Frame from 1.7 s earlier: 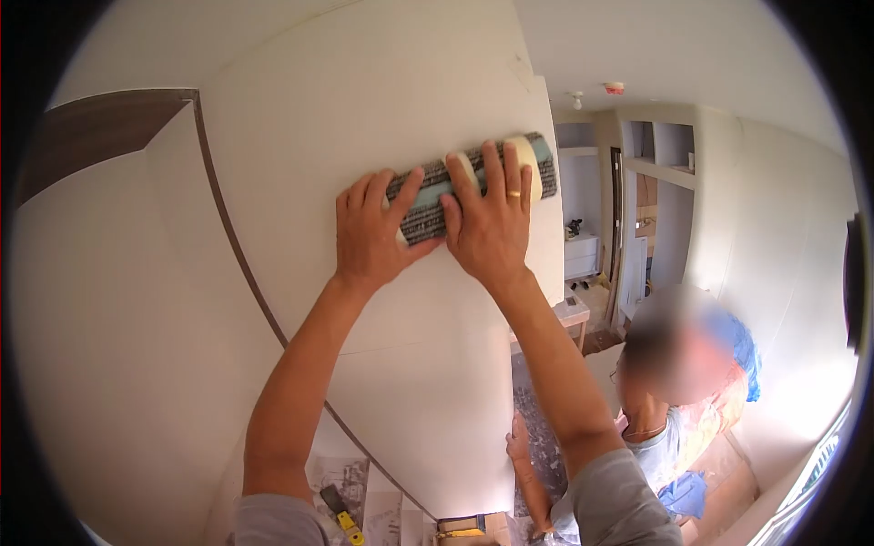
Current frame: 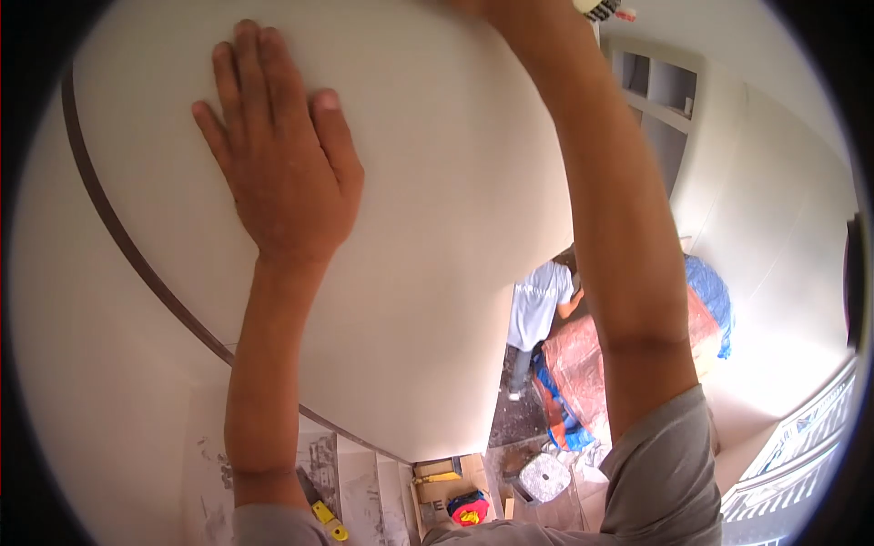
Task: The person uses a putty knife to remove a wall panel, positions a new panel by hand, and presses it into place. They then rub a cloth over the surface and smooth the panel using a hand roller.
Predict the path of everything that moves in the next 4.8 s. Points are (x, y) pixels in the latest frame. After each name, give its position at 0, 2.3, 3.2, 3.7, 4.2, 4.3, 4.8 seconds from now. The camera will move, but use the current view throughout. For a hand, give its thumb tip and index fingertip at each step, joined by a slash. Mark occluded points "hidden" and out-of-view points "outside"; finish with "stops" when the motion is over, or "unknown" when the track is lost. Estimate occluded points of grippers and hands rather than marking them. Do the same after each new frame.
striped carpet roll with tape bands (hand roller): (590, 8) (442, 191) (519, 232) (495, 159) (474, 52) (494, 67) (492, 16)

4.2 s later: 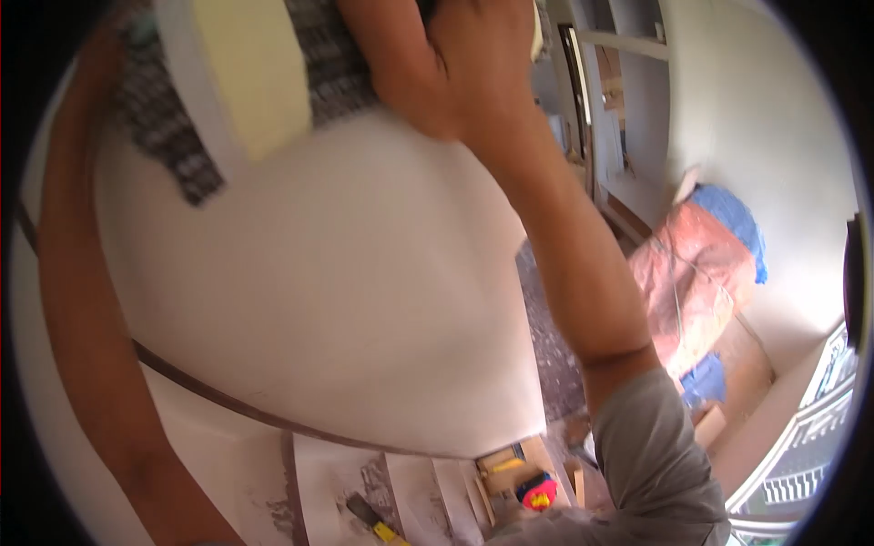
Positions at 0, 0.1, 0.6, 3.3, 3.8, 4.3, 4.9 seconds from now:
striped carpet roll with tape bands (hand roller): (321, 61) (341, 70) (323, 9) hidden hidden hidden hidden
right hand: outside (354, 30)/outside outside unknown

